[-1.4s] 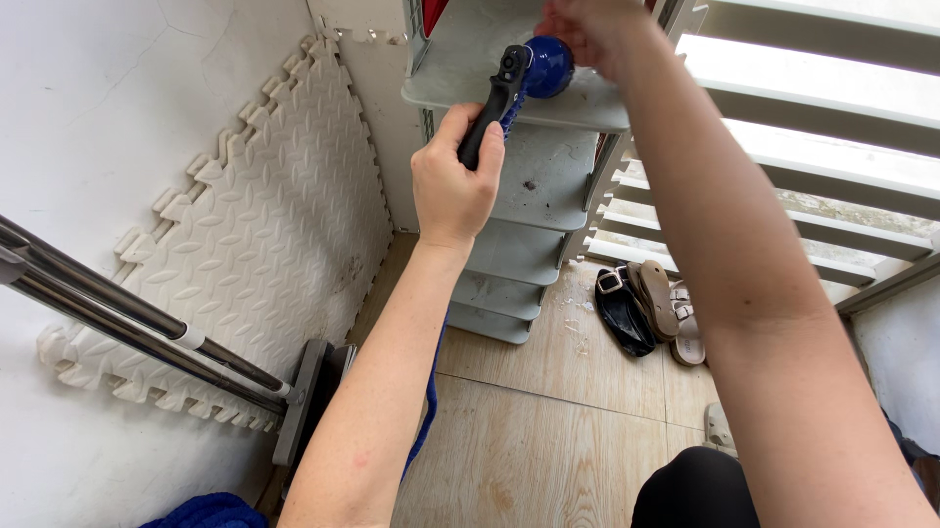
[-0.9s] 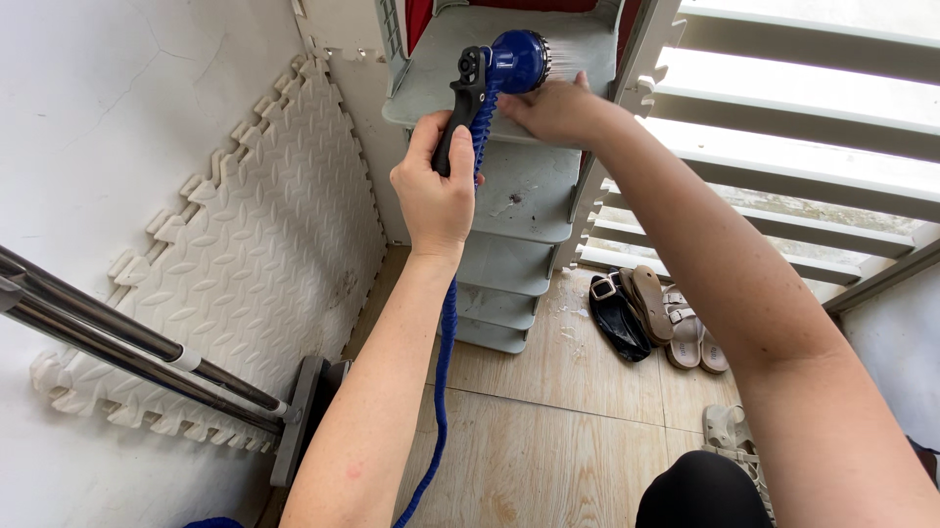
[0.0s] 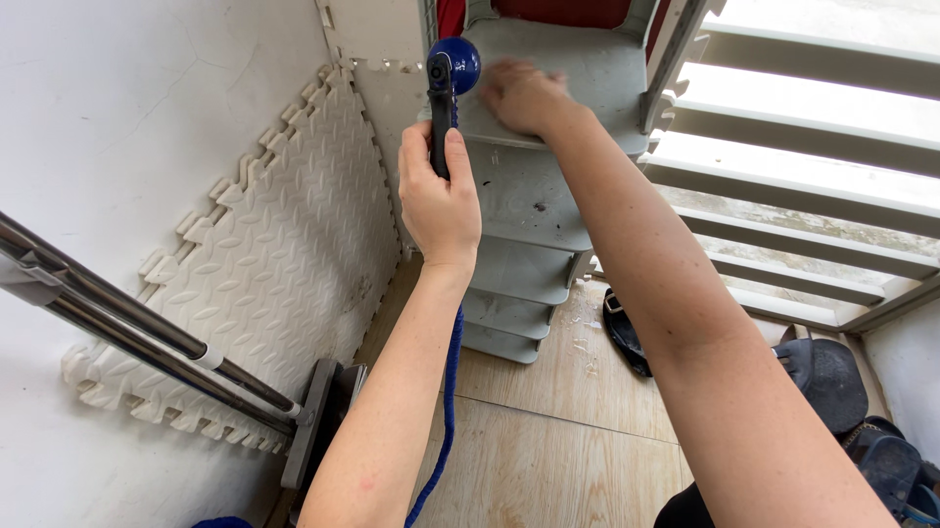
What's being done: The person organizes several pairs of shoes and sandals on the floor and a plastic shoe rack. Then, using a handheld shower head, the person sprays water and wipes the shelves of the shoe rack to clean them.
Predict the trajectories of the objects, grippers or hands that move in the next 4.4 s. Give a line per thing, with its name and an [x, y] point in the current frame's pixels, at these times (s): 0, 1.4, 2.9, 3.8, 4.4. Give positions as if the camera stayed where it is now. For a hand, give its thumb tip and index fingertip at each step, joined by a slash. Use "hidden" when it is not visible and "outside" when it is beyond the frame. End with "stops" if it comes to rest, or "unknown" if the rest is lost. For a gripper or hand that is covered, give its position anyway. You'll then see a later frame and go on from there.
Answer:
blue and black hose spray nozzle: [445, 94] [467, 144] [488, 202] [512, 192] [502, 207]
left hand: [453, 134]/[443, 132] [431, 193]/[445, 184] [474, 226]/[469, 234] [500, 216]/[493, 226] [479, 228]/[477, 238]
right hand: [478, 99]/[479, 83] [521, 135]/[531, 106] [504, 220]/[510, 197] [518, 186]/[514, 161] [569, 181]/[559, 174]

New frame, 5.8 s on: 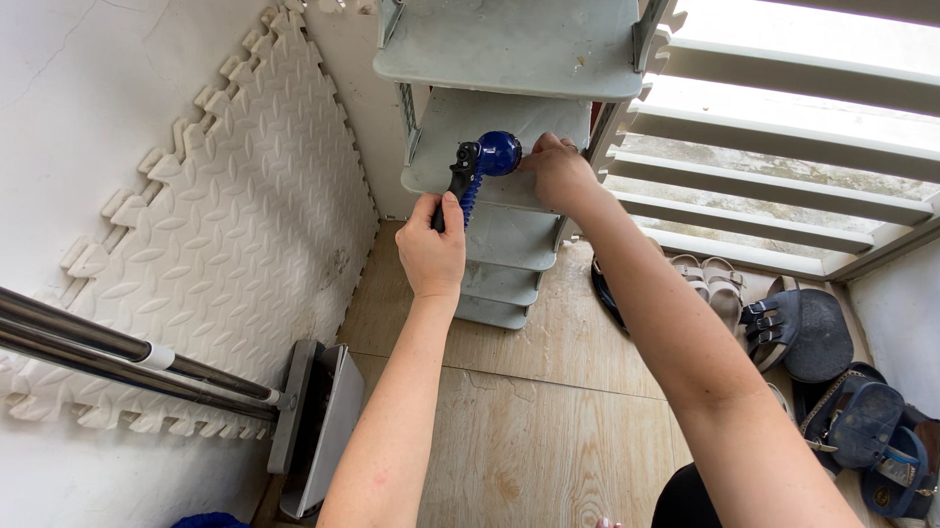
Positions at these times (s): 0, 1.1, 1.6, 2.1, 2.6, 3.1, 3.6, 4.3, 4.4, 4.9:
blue and black hose spray nozzle: [473, 170] [480, 197] [462, 181] [494, 181] [432, 158] [417, 149] [428, 130] [454, 130] [458, 132] [423, 143]
left hand: [449, 195]/[452, 206] [447, 211]/[448, 224] [433, 206]/[439, 218] [466, 207]/[471, 213] [422, 192]/[425, 203] [414, 184]/[408, 191] [430, 164]/[421, 169] [450, 160]/[440, 164] [452, 161]/[443, 166] [418, 188]/[412, 186]
right hand: [550, 180]/[520, 170] [555, 130]/[536, 123] [516, 210]/[519, 175] [540, 211]/[545, 177] [476, 180]/[474, 146] [441, 162]/[439, 146] [444, 123]/[452, 93] [484, 93]/[498, 74] [503, 92]/[525, 63] [426, 194]/[413, 177]

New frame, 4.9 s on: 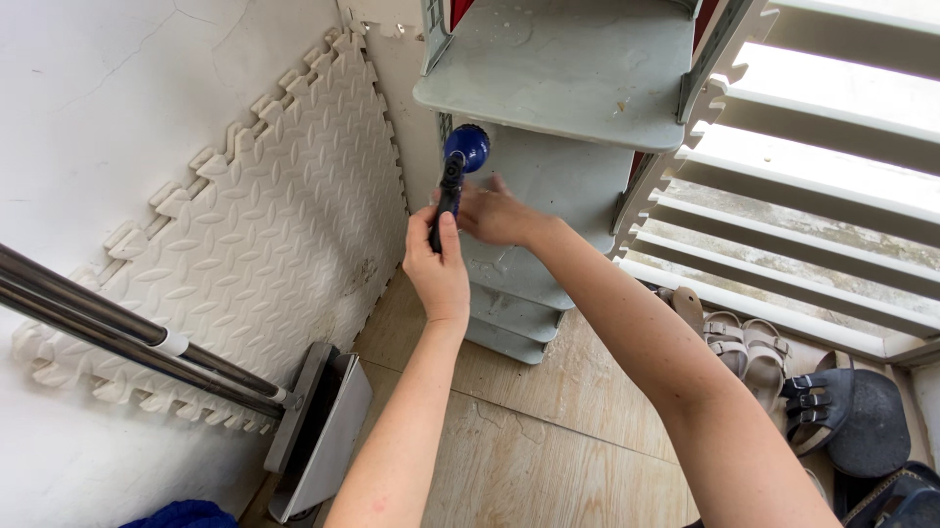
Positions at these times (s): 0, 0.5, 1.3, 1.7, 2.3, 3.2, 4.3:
blue and black hose spray nozzle: [457, 170] [441, 182] [468, 202] [494, 209] [460, 286] [411, 289] outside
left hand: [446, 213]/[441, 210] [428, 219]/[425, 219] [445, 243]/[443, 241] [466, 248]/[463, 245] [468, 320]/[455, 304] [394, 316]/[396, 312] outside
right hand: [456, 218]/[446, 199] [493, 181]/[484, 165] [512, 215]/[529, 184] [520, 209]/[525, 197] [480, 260]/[471, 249] [385, 295]/[397, 300] outside

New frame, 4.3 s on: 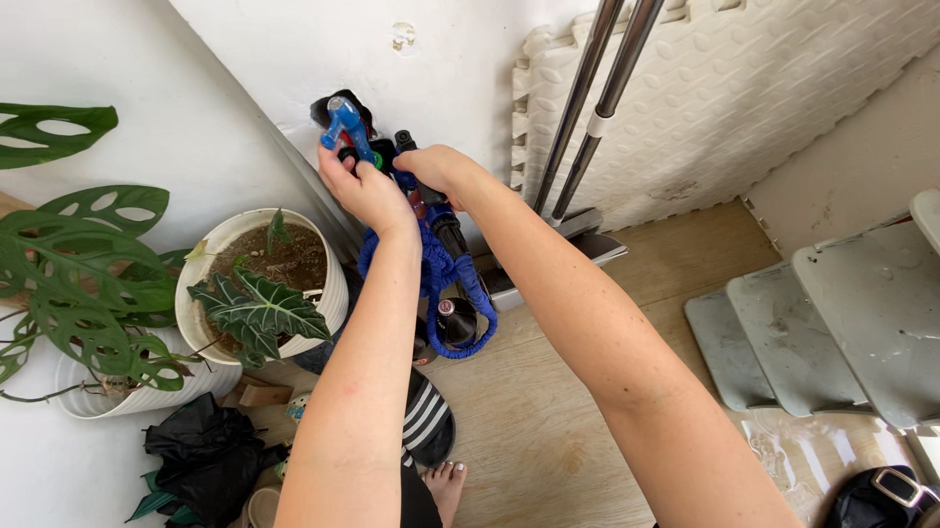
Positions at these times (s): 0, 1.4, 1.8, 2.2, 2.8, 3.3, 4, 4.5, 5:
blue and black hose spray nozzle: [423, 191] [761, 279] [785, 264] [775, 279] [796, 287] [797, 280] [781, 265] [772, 269] [801, 282]
left hand: [361, 171]/[319, 141] [749, 269]/[745, 302] [759, 275]/[759, 293] [746, 281]/[752, 307] [769, 278]/[786, 319] [764, 273]/[798, 316] [755, 270]/[760, 303] [750, 271]/[748, 303] [764, 276]/[767, 316]
right hand: [396, 162]/[398, 184] [903, 295]/[874, 296] [866, 289]/[866, 279] [888, 262]/[856, 252] [901, 262]/[839, 270] [899, 267]/[857, 254] [824, 288]/[827, 274] [841, 298]/[841, 280] [889, 260]/[851, 260]

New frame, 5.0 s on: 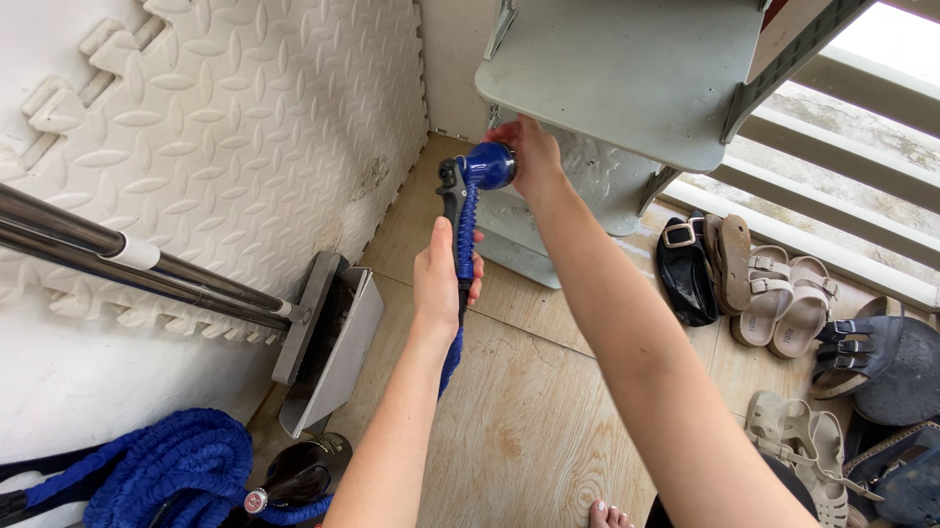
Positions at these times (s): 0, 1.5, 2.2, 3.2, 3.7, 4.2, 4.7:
blue and black hose spray nozzle: [468, 198] [455, 205] [479, 194] [543, 206] [538, 209] [526, 206] [496, 231]
gray plastic shoe rack: [620, 73] [620, 73] [601, 85] [585, 89] stops
left hand: [437, 221]/[479, 241] [432, 222]/[463, 248] [458, 213]/[484, 241] [540, 252]/[521, 251] [526, 255]/[519, 252] [518, 259]/[507, 246] [474, 267]/[494, 278]
right hand: [526, 109]/[507, 130] [529, 202]/[496, 163] [515, 208]/[484, 185] [563, 144]/[553, 135] [574, 115]/[563, 114] [560, 163]/[547, 156] [593, 188]/[576, 169]

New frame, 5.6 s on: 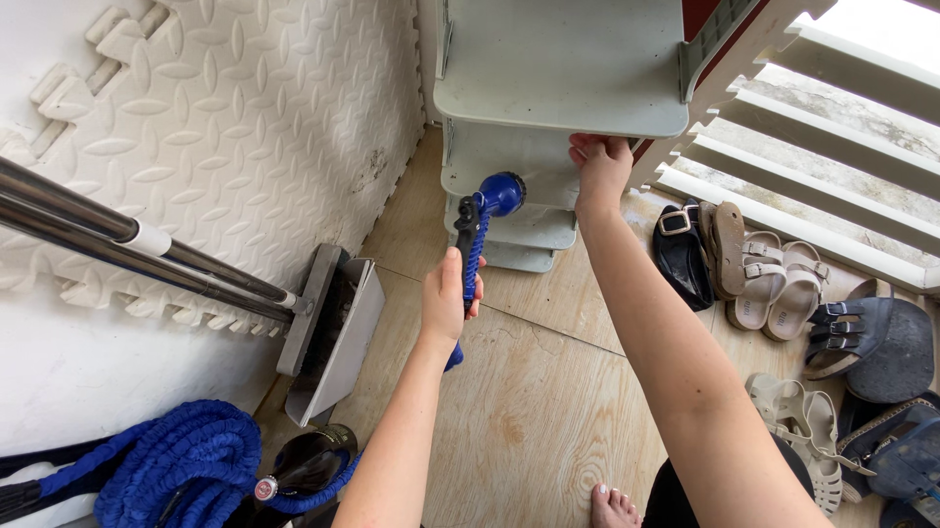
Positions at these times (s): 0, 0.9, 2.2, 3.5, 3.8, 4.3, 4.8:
blue and black hose spray nozzle: [477, 223] [467, 175] [488, 164] [511, 231] [525, 237] [524, 228] [507, 252]
left hand: [450, 250]/[482, 270] [455, 222]/[475, 226] [475, 209]/[491, 212] [494, 280]/[499, 274] [505, 277]/[521, 284] [496, 262]/[529, 270] [503, 296]/[506, 292]
right hand: [592, 142]/[585, 129] [506, 119]/[514, 107] [510, 100]/[515, 71] [521, 209]/[517, 171] [539, 218]/[551, 176] [574, 201]/[582, 184] [529, 206]/[520, 200]

